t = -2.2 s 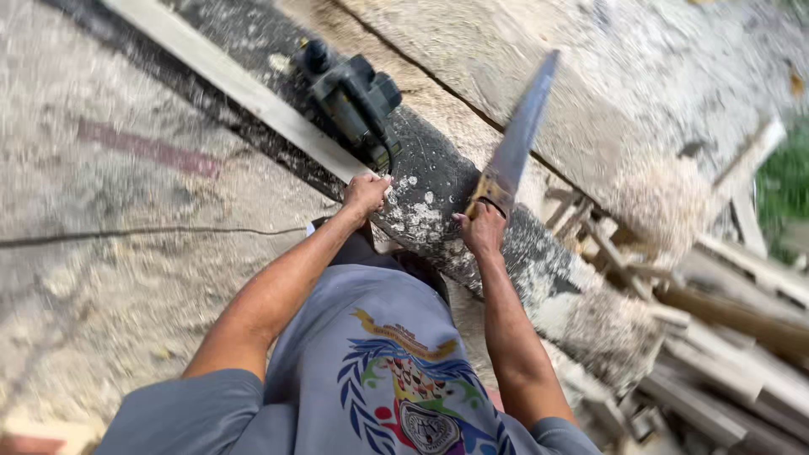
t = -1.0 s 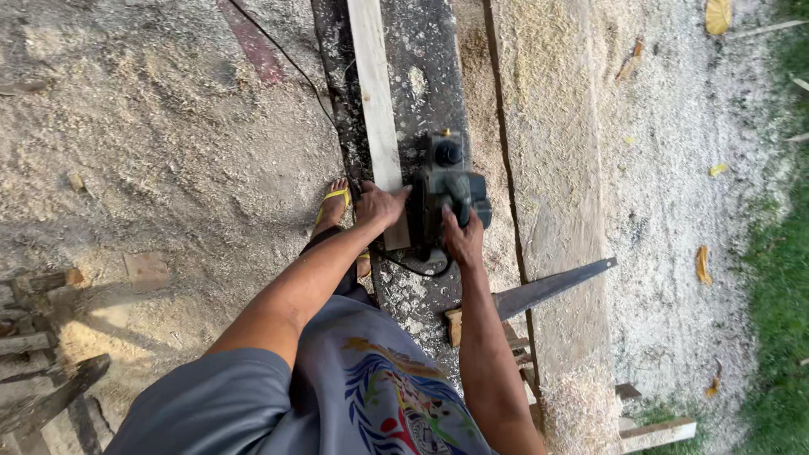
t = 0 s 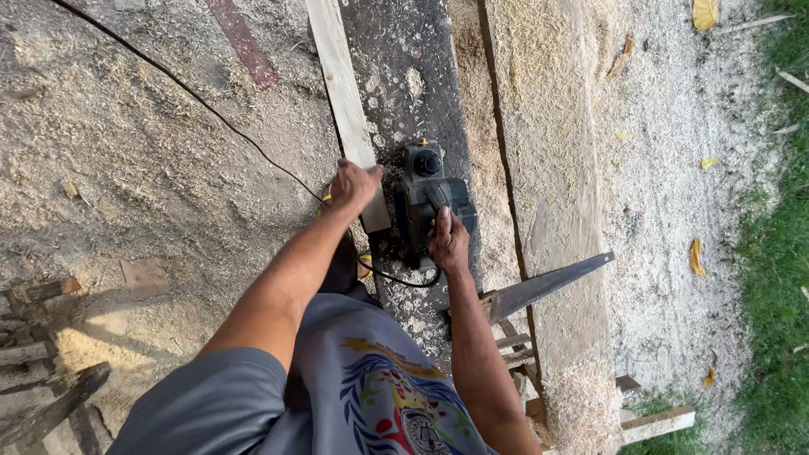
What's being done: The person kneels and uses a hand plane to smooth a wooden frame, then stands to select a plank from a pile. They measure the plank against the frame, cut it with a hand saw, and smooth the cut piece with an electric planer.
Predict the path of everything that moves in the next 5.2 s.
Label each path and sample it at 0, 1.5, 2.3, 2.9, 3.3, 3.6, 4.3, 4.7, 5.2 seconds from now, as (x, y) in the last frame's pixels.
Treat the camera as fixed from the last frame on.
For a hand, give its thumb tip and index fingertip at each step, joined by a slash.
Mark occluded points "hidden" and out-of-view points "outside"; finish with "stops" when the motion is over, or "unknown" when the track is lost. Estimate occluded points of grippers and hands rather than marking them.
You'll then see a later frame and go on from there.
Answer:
dark green electric planer: (430, 202) (397, 267) (388, 245) (377, 186) (375, 162) (370, 132) (359, 81) (358, 67) (352, 41)
long pale wooden plank: (341, 86) (366, 98) stops
left hand: (380, 169)/(349, 173) (390, 241)/(380, 227) (328, 204)/(322, 204) (328, 180)/(322, 181) (329, 157)/(325, 158) (326, 129)/(322, 133) (327, 96)/(317, 99) (320, 63)/(311, 66) (313, 36)/(304, 41)
right hand: (445, 210)/(434, 228) (389, 297)/(399, 284) (385, 256)/(397, 263) (372, 187)/(387, 195) (368, 159)/(393, 164) (363, 126)/(384, 139) (345, 53)/(375, 69) (343, 35)/(364, 58) (335, 4)/(360, 31)

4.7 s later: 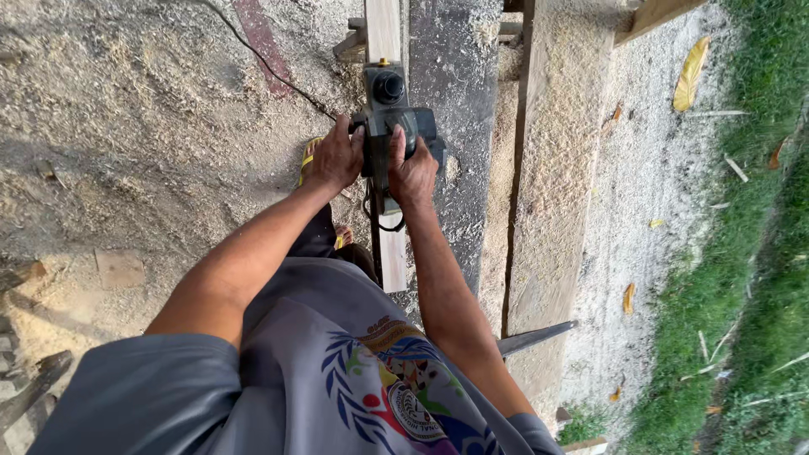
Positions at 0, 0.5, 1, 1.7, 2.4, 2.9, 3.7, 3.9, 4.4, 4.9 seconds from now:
dark green electric planer: (394, 133) (394, 107) (391, 58) outside (394, 32) (394, 55) outside (401, 1) (450, 253) (440, 302)
long pale wooden plank: (384, 51) (384, 51) (384, 51) (384, 51) (384, 51) (384, 51) (384, 51) (384, 51) (379, 129) (366, 150)
left hand: (363, 129)/(351, 126) (361, 104)/(349, 103) (366, 79)/(349, 64) (366, 10)/outside outside (354, 31)/(343, 29) outside (322, 44)/(320, 51) (388, 193)/(352, 179) (394, 244)/(355, 216)
right hand: (398, 128)/(406, 136) (398, 100)/(409, 114) (400, 41)/(407, 70) outside unknown

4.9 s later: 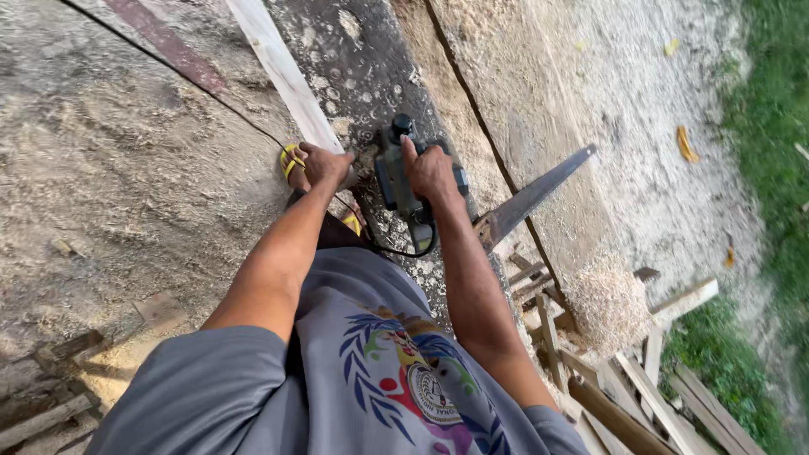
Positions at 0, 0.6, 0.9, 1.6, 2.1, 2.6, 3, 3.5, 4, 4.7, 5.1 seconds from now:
dark green electric planer: (413, 177) (413, 152) (409, 143) (395, 142) (392, 156) (372, 146) (348, 133) (306, 60) outside outside outside
long pale wooden plank: (284, 76) (277, 5) outside (271, 20) outside (269, 8) stops
left hand: (354, 154)/(305, 145) outside outside (324, 107)/(319, 119) (329, 90)/(312, 84) (285, 95)/(274, 112) (284, 113)/(283, 130) (267, 81)/(264, 94) outside/(222, 10) outside outside
right hand: (403, 138)/(419, 173) (388, 95)/(402, 126) (365, 92)/(382, 115) (354, 93)/(383, 116) (373, 112)/(402, 136) (364, 139)/(387, 155) (337, 133)/(361, 143) (296, 61)/(325, 72) outside outside outside

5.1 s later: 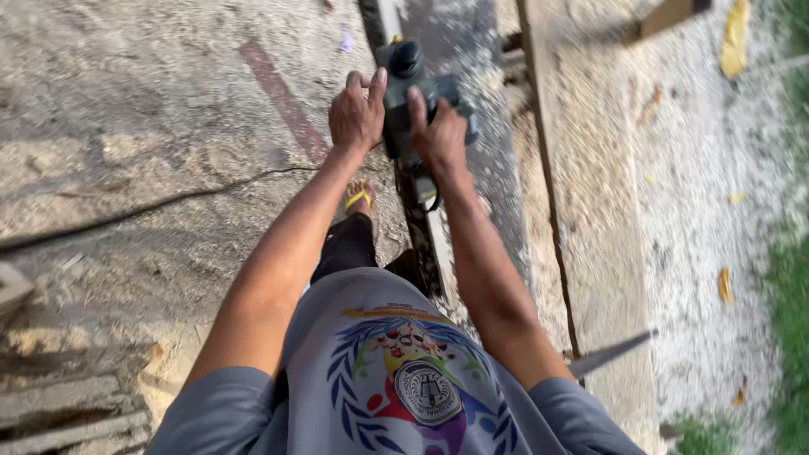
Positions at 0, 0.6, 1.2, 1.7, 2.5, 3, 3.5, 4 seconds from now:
dark green electric planer: (422, 111) (461, 287) (460, 314) (449, 269) (436, 182) (421, 114) (400, 36) outside
left hand: (384, 81)/(371, 93) (460, 236)/(447, 223) (460, 288)/(449, 262) (422, 250)/(409, 237) (418, 185)/(400, 162) (408, 128)/(382, 103) (397, 63)/(369, 39) (387, 17)/outside
right hand: (413, 93)/(428, 108) (454, 296)/(464, 291) (455, 330)/(466, 329) (445, 274)/(457, 277) (425, 175)/(441, 180) (409, 100)/(429, 112) (394, 8)/(412, 33) outside

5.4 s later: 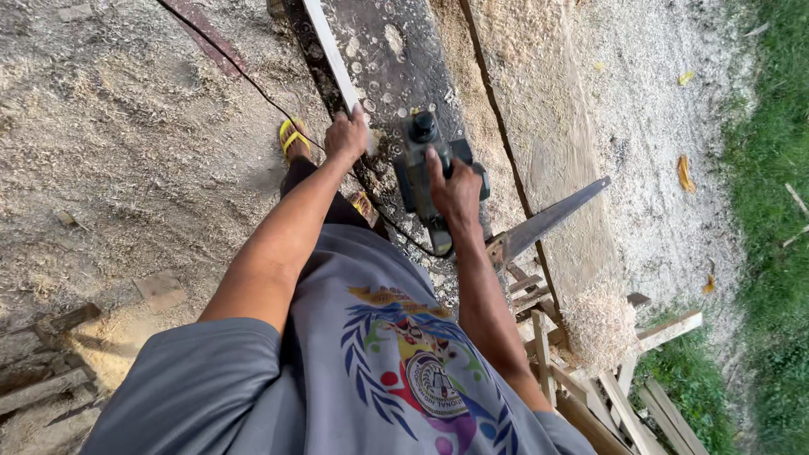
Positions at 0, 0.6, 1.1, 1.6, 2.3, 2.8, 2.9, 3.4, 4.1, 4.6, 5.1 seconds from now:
dark green electric planer: (434, 177) (388, 175) (367, 129) (340, 60) outside outside outside outside outside (421, 116) (431, 133)
long pale wooden plank: (335, 61) (326, 46) (326, 46) (326, 46) (326, 46) (326, 46) (326, 46) (326, 46) (326, 46) outside (331, 51)
left hand: (357, 100)/(348, 120) (317, 107)/(314, 127) (311, 99)/(309, 119) (300, 71)/(300, 94) outside/(273, 7) outside outside outside outside (353, 76)/(334, 97) (317, 58)/(335, 48)
right hand: (429, 152)/(439, 175) (384, 185)/(403, 193) (360, 130)/(383, 143) (325, 45)/(351, 65) outside outside outside outside outside (411, 68)/(425, 98) (385, 93)/(401, 103)

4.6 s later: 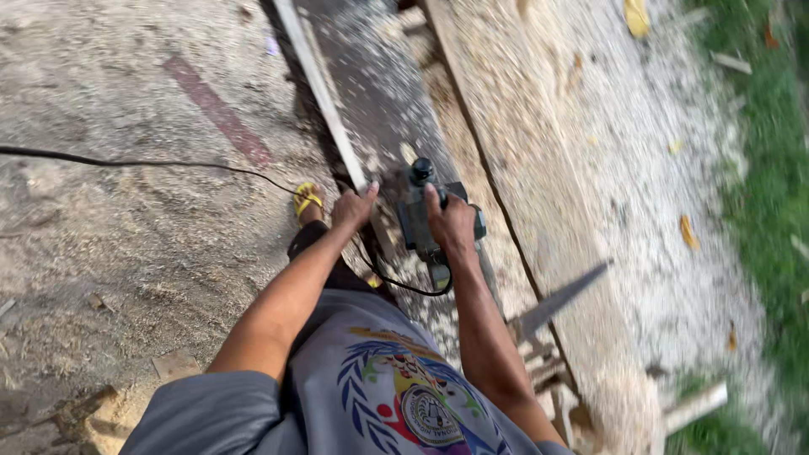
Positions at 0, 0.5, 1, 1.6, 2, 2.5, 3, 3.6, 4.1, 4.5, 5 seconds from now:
dark green electric planer: (434, 221) (442, 230) (430, 218) (429, 218) (433, 225) (458, 265) (402, 235) (375, 202) (358, 168) (337, 119) (312, 62)
long pale wooden plank: (325, 101) (362, 194) (359, 134) (339, 84) (351, 107) (331, 112) stops
left hand: (372, 181)/(354, 195) (345, 182)/(359, 169) (329, 117)/(357, 100) (313, 103)/(340, 74) (338, 123)/(354, 105) (376, 175)/(366, 188) (329, 143)/(316, 167) (310, 164)/(312, 192) (308, 163)/(314, 192) (307, 151)/(316, 175) (299, 115)/(314, 135)
right hand: (425, 185)/(437, 204) (402, 200)/(415, 204) (389, 177)/(403, 184) (386, 189)/(400, 198) (395, 186)/(403, 197) (453, 231)/(463, 246) (395, 239)/(414, 247) (366, 206)/(386, 214) (348, 166)/(370, 177) (325, 110)/(349, 118) (300, 47)/(329, 61)

